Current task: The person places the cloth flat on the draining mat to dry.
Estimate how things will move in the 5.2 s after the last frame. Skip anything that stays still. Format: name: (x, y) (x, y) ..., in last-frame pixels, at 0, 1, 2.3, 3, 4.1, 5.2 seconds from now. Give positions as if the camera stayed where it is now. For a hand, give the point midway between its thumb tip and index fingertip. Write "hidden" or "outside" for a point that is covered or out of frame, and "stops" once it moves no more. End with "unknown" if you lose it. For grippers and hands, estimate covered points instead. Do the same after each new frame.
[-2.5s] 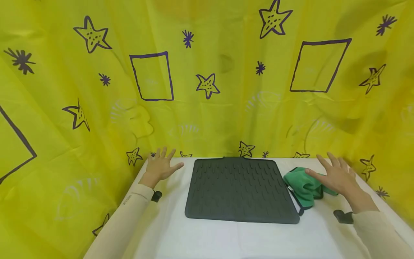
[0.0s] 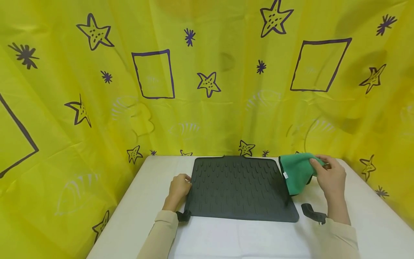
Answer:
green cloth with black trim: (298, 170) (257, 173) (240, 181) (241, 182) (237, 182) (242, 182)
left hand: (193, 182) (193, 182) (195, 180) (220, 185) (218, 177) (210, 180)
right hand: (318, 158) (271, 159) (249, 175) (259, 185) (266, 185) (282, 182)

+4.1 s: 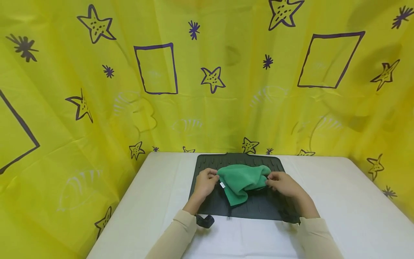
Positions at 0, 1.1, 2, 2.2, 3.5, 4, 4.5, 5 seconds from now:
left hand: (221, 175) (213, 178) (207, 173) (207, 175) (207, 185) (207, 177) (210, 178) (218, 181)
right hand: (270, 184) (287, 181) (287, 190) (287, 193) (285, 197) (282, 180) (273, 183) (270, 185)

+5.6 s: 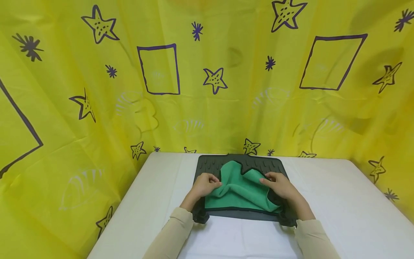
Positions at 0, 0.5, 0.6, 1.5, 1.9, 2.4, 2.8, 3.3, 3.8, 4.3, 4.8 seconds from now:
green cloth with black trim: (241, 188) (244, 186) (244, 186) (244, 190) (245, 188) (244, 182) (242, 177) (241, 176) (241, 179) stops
left hand: (223, 185) (211, 180) (209, 182) (214, 176) (215, 172) (213, 163) (214, 155) (215, 154) (215, 159) (210, 181) (212, 195)
right hand: (265, 180) (279, 173) (281, 174) (281, 183) (281, 175) (280, 165) (276, 156) (274, 153) (274, 161) (283, 185) (281, 200)

